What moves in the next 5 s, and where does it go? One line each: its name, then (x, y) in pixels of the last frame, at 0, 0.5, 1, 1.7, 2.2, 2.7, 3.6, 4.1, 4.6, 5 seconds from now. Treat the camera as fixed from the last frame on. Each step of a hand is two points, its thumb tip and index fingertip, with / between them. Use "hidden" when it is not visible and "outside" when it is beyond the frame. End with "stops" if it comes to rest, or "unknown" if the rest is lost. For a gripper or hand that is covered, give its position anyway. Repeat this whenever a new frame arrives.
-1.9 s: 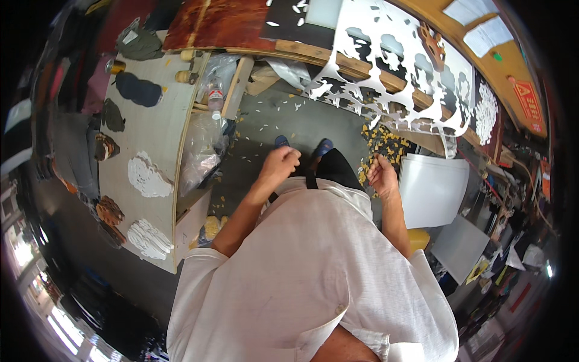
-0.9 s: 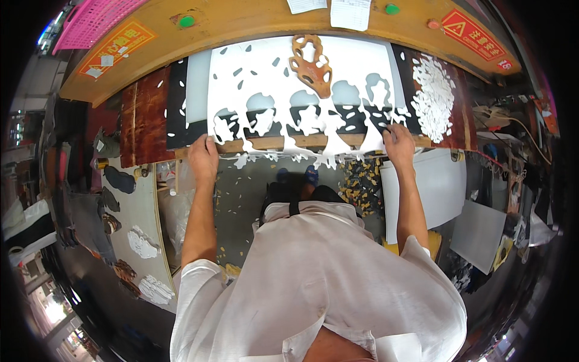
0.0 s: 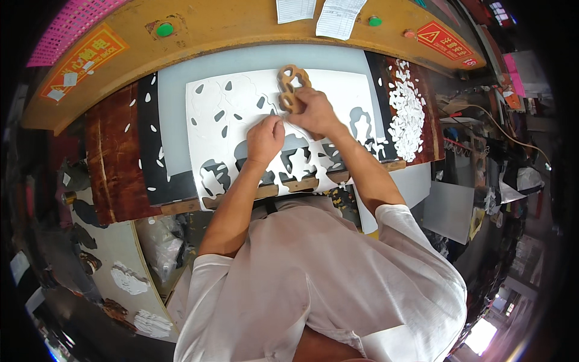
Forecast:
brown cutting die with holes: (295, 93) (358, 86) (425, 134) (356, 83) (331, 93) (338, 92) (334, 88) (327, 89) (334, 88) (327, 87)
left hand: (281, 123)/(281, 122) (309, 138)/(303, 120) (299, 133)/(298, 121) (325, 124)/(326, 115) (297, 127)/(298, 118) (287, 143)/(290, 132) stops
right hand: (291, 116)/(295, 96) (366, 87)/(355, 80) (442, 138)/(427, 126) (372, 110)/(361, 90) (357, 104)/(341, 99) (393, 80)/(390, 75) (347, 106)/(331, 74) (340, 105)/(325, 77) (356, 94)/(353, 69) (338, 103)/(322, 74)

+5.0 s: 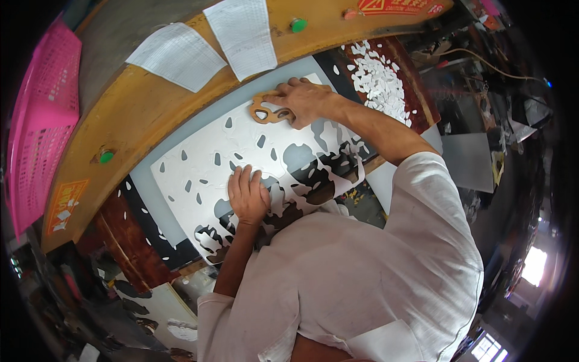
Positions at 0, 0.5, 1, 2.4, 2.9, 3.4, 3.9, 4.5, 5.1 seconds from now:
brown cutting die with holes: (279, 107) (326, 114) (300, 110) (296, 112) (293, 111) (296, 106) (297, 110) (291, 126) (291, 126)
red-brown sliding press table with grey mat: (251, 158) (251, 158) (251, 158) (251, 158) (251, 158) (251, 158) (251, 158) (251, 158) (253, 170)
left hand: (261, 184)/(258, 171) (263, 181)/(261, 170) (264, 180)/(261, 170) (282, 155)/(272, 144) (279, 158)/(268, 144) (279, 162)/(270, 147) (285, 155)/(275, 141) (262, 212)/(259, 208) (261, 203)/(257, 207)
right hand: (296, 121)/(267, 97) (306, 95)/(320, 98) (297, 96)/(309, 106) (310, 96)/(322, 85) (333, 88)/(329, 85) (317, 98)/(318, 85) (323, 97)/(324, 87) (357, 91)/(355, 86) (340, 121)/(339, 103)

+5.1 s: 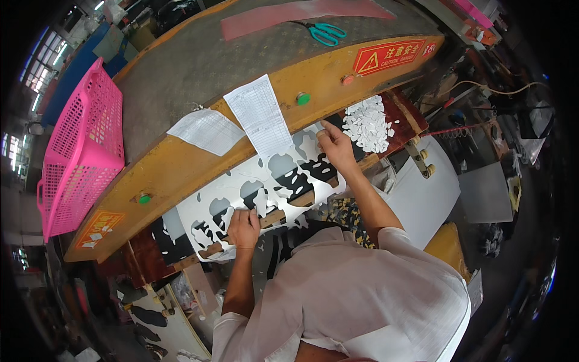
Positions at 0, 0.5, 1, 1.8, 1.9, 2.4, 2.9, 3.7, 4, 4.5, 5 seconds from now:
white sheet with cut-out holes: (258, 186) (256, 193) (255, 190) (257, 185) (258, 187) (257, 189) (257, 188) (261, 192) (258, 203) (271, 201) (273, 217)
red-brown sliding press table with grey mat: (253, 188) (255, 197) (254, 193) (256, 188) (257, 191) (256, 193) (255, 193) (259, 194) (262, 202) (272, 199) (272, 218)
left hand: (253, 211)/(250, 215) (257, 213)/(254, 215) (255, 213)/(253, 217) (256, 214)/(253, 218) (257, 214)/(255, 217) (257, 214)/(255, 217) (260, 217)/(257, 221) (253, 209)/(250, 212) (252, 208)/(249, 213) (251, 211)/(249, 215) (274, 242)/(272, 241)
right hand: (318, 135)/(320, 123) (307, 165)/(309, 161) (311, 142)/(314, 144) (350, 58)/(345, 65) (355, 63)/(351, 70) (300, 141)/(304, 133) (312, 124)/(313, 122) (328, 109)/(322, 123) (322, 170)/(324, 169) (319, 171)/(324, 172) (342, 184)/(343, 182)

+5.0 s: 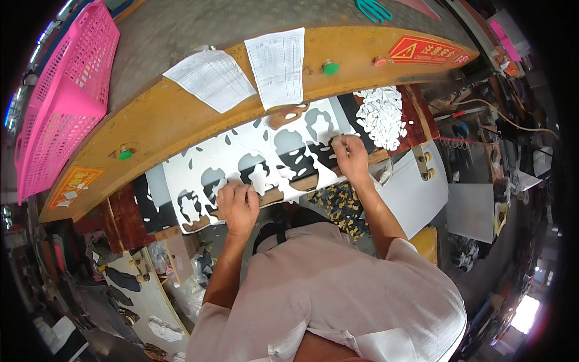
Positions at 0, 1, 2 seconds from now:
brown cutting die with holes: (288, 116) (372, 149) (399, 142)
white sheet with cut-out holes: (255, 163) (255, 182) (255, 182)
left hand: (251, 187)/(249, 185) (274, 187)/(270, 192) (263, 211)/(264, 212)
right hand: (333, 141)/(335, 140) (383, 154)/(378, 126) (399, 146)/(393, 123)

